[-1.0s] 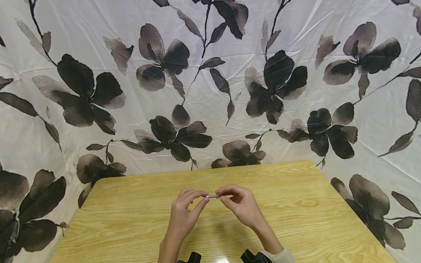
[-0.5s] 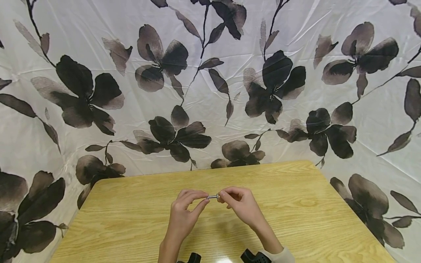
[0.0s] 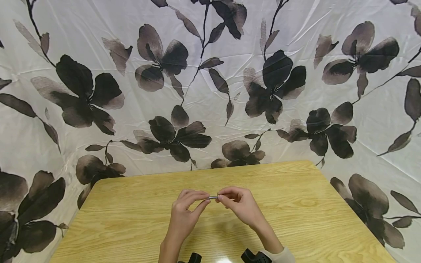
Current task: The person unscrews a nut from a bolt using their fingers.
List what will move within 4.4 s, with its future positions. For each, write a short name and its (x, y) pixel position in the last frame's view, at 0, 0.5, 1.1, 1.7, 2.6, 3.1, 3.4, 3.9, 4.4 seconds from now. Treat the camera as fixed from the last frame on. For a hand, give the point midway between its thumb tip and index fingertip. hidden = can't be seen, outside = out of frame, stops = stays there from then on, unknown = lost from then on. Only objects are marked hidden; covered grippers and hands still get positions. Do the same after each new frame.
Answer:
small metal bolt: (212, 197) (211, 196) (208, 199) (206, 204) (207, 214) (209, 220) stops
small metal nut: (218, 197) (219, 194) (220, 196) (223, 200) (219, 212) (216, 219) stops
left hand: (204, 197) (202, 197) (200, 199) (197, 205) (199, 214) (201, 219) stops
right hand: (211, 195) (213, 193) (213, 195) (215, 199) (213, 211) (209, 219) stops

